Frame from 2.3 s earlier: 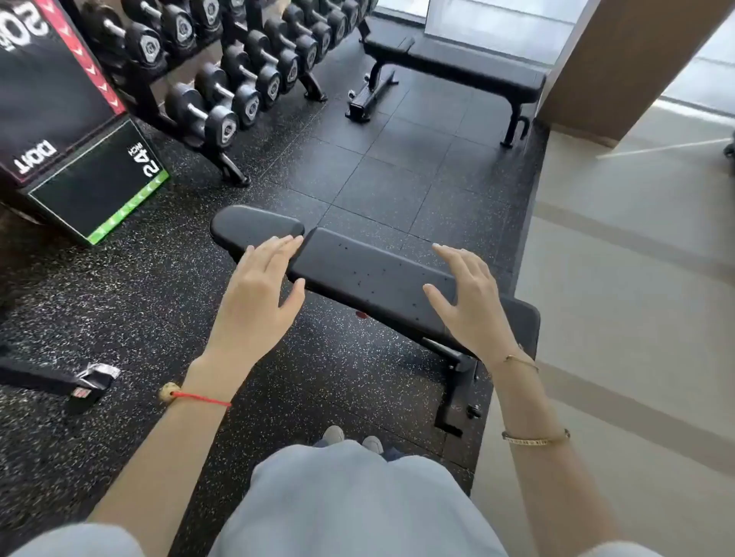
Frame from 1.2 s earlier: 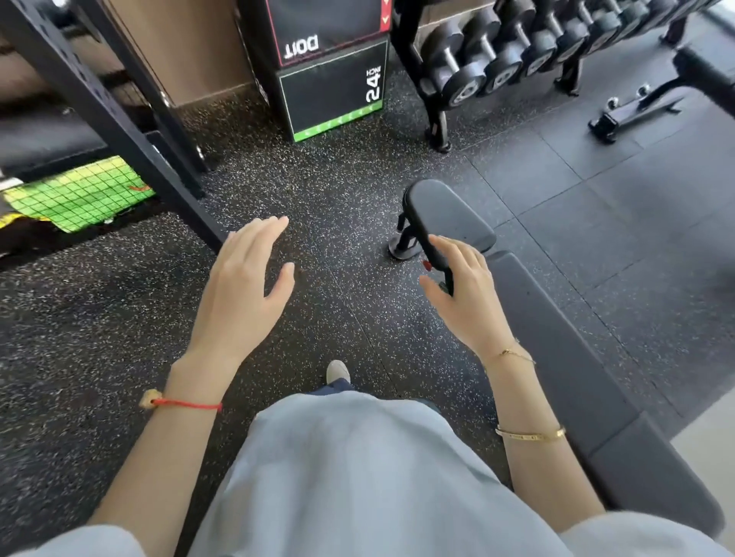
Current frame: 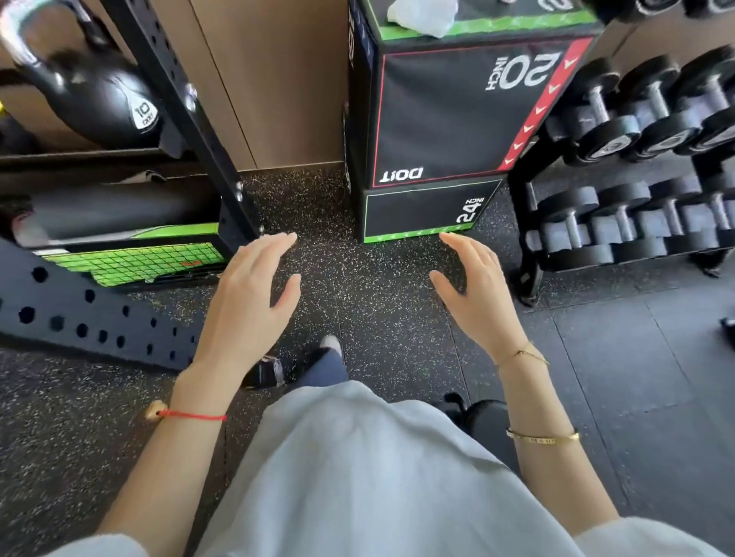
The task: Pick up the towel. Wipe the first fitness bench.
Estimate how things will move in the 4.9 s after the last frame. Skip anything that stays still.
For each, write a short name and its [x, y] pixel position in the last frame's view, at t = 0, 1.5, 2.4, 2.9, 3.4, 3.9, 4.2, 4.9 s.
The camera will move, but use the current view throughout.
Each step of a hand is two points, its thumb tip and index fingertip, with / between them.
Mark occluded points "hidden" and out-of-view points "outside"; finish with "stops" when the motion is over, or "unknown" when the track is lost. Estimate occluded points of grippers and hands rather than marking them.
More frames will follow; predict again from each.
white folded towel: [423, 14] [423, 14] [431, 2] [449, 3] [458, 88] [462, 227] [471, 346] [541, 465]
left hand: [293, 276]/[292, 236] [393, 24]/[387, 9] [393, 29]/[389, 20] [396, 19]/[402, 11] [422, 50]/[437, 45] [455, 160]/[475, 161] [470, 257]/[493, 262] [550, 359]/[575, 370]
right hand: [435, 271]/[443, 236] [428, 0]/outside outside outside [475, 84]/[479, 84] [478, 229]/[480, 231] [489, 356]/[493, 360] [566, 485]/[570, 490]

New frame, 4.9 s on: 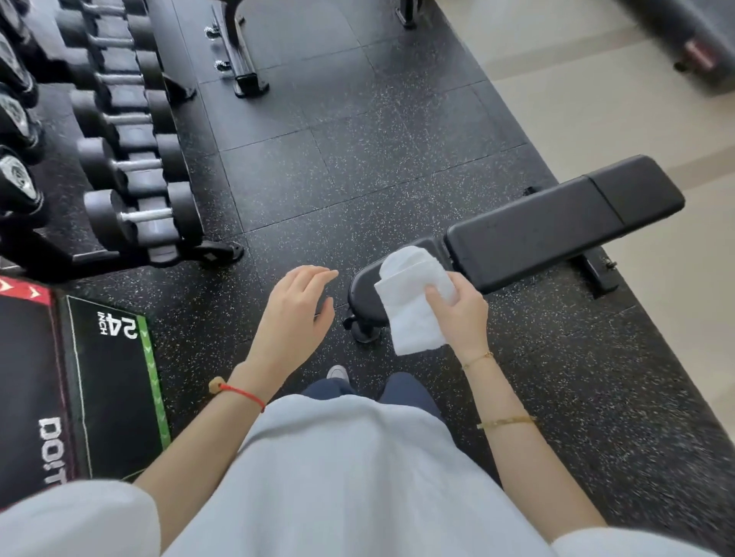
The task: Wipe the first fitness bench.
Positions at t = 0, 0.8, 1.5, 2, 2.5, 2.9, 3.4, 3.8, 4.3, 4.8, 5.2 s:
white folded towel: [415, 300] [422, 268] [409, 272] [419, 272] [430, 271] [431, 281] [426, 290] [404, 274] [421, 269] [412, 291] [416, 283]
left hand: [324, 298]/[331, 275] [373, 284]/[372, 267] [375, 291]/[373, 279] [379, 289]/[372, 275] [379, 289]/[376, 276] [380, 290]/[377, 277] [380, 289]/[376, 276] [379, 289]/[374, 275] [377, 290]/[374, 277] stops
right hand: [429, 286]/[430, 281] [429, 257]/[428, 254] [411, 273]/[409, 253] [405, 278]/[399, 262] [420, 272]/[413, 256] [420, 282]/[411, 267] [417, 293]/[405, 276] [391, 277]/[382, 263] [406, 272]/[402, 256] [399, 295]/[393, 279] [402, 285]/[398, 269]

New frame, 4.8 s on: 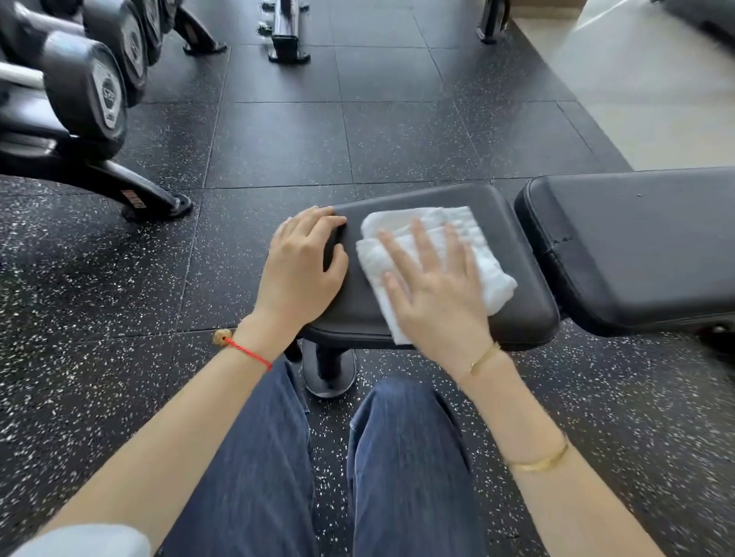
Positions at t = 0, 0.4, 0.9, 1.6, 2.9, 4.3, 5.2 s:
white folded towel: [431, 268] [445, 255] [438, 250] [360, 234] [463, 281] [437, 252] [473, 235]
left hand: [335, 247]/[339, 223] [336, 246]/[338, 222] [335, 247]/[337, 223] [226, 278]/[231, 247] [339, 254]/[339, 228] stops
right hand: [394, 270]/[388, 232] [408, 253]/[407, 215] [400, 254]/[395, 216] [324, 238]/[317, 205] [425, 288]/[417, 248] [403, 259]/[395, 224] [436, 245]/[422, 213]

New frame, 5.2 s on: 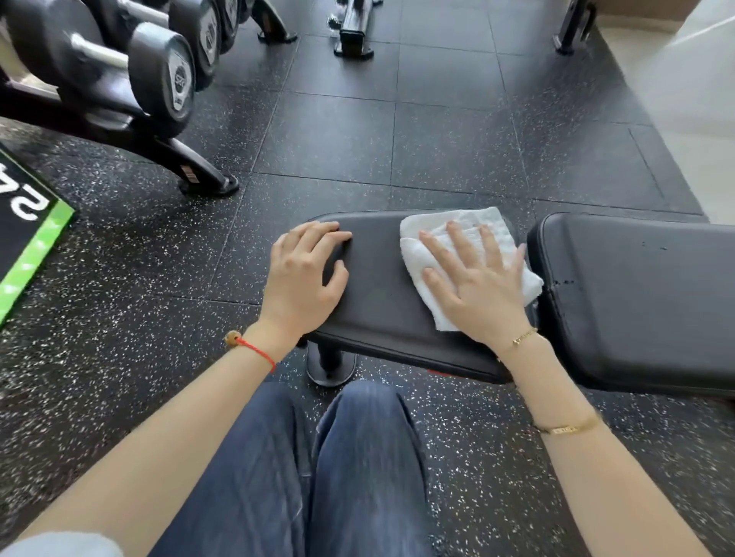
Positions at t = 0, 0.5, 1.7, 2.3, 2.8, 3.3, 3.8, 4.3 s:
white folded towel: [466, 264] [458, 267] [568, 292] [588, 280] [644, 293] [633, 319] [647, 315] [639, 316]
left hand: [338, 262]/[345, 236] [338, 262]/[344, 238] [517, 291]/[512, 252] stops
right hand: [428, 268]/[423, 234] [428, 266]/[428, 233] [562, 296]/[562, 263] [596, 280]/[582, 247] [649, 295]/[638, 258] [648, 317]/[626, 286] [632, 318]/[617, 279] [609, 328]/[592, 291]

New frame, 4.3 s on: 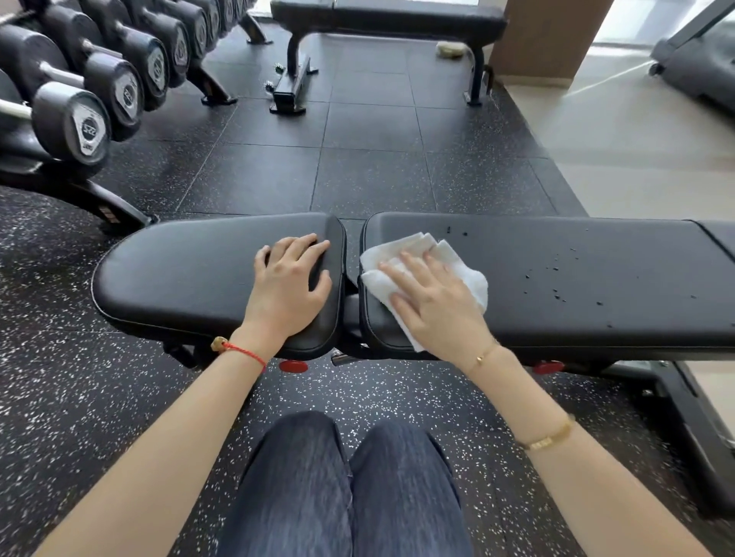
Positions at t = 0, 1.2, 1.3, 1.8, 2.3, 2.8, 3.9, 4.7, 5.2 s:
white folded towel: [421, 284] [468, 249] [449, 254] [448, 269] [495, 271] [481, 286] [535, 260] [552, 278] [529, 285]
left hand: [324, 272]/[324, 243] [324, 271]/[323, 243] [325, 271]/[324, 244] [325, 272]/[324, 244] [324, 271]/[323, 247] [411, 285]/[408, 262] [435, 281]/[425, 256] stops
right hand: [394, 295]/[386, 266] [442, 247]/[442, 223] [421, 253]/[420, 229] [418, 267]/[416, 240] [466, 268]/[469, 241] [453, 281]/[452, 251] [510, 258]/[504, 231] [534, 289]/[513, 259] [511, 299]/[489, 268]

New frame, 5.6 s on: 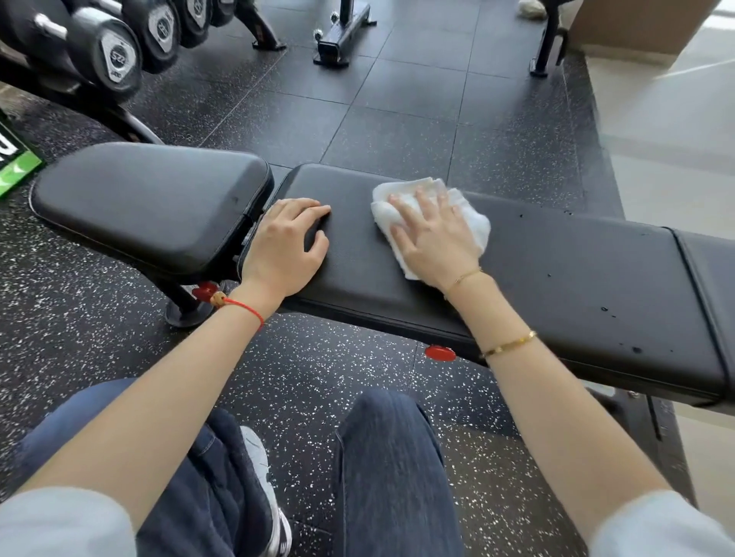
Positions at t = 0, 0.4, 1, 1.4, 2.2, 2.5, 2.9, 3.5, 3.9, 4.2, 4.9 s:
white folded towel: [428, 224] [480, 236] [500, 233] [434, 265] [486, 213] [425, 214] [453, 256] [464, 280] [569, 234] [506, 240] [492, 289]
left hand: [318, 231]/[322, 209] [317, 231]/[322, 208] [317, 233]/[322, 209] [316, 233]/[322, 209] [317, 233]/[321, 210] [316, 233]/[322, 210] [318, 233]/[322, 210] [356, 234]/[357, 224] [418, 251]/[417, 229] stops
right hand: [395, 225]/[394, 196] [451, 235]/[452, 206] [473, 230]/[475, 204] [409, 274]/[403, 241] [457, 207]/[460, 185] [401, 213]/[397, 187] [424, 262]/[421, 230] [434, 286]/[428, 251] [542, 226]/[544, 210] [481, 242]/[478, 213] [462, 296]/[458, 264]

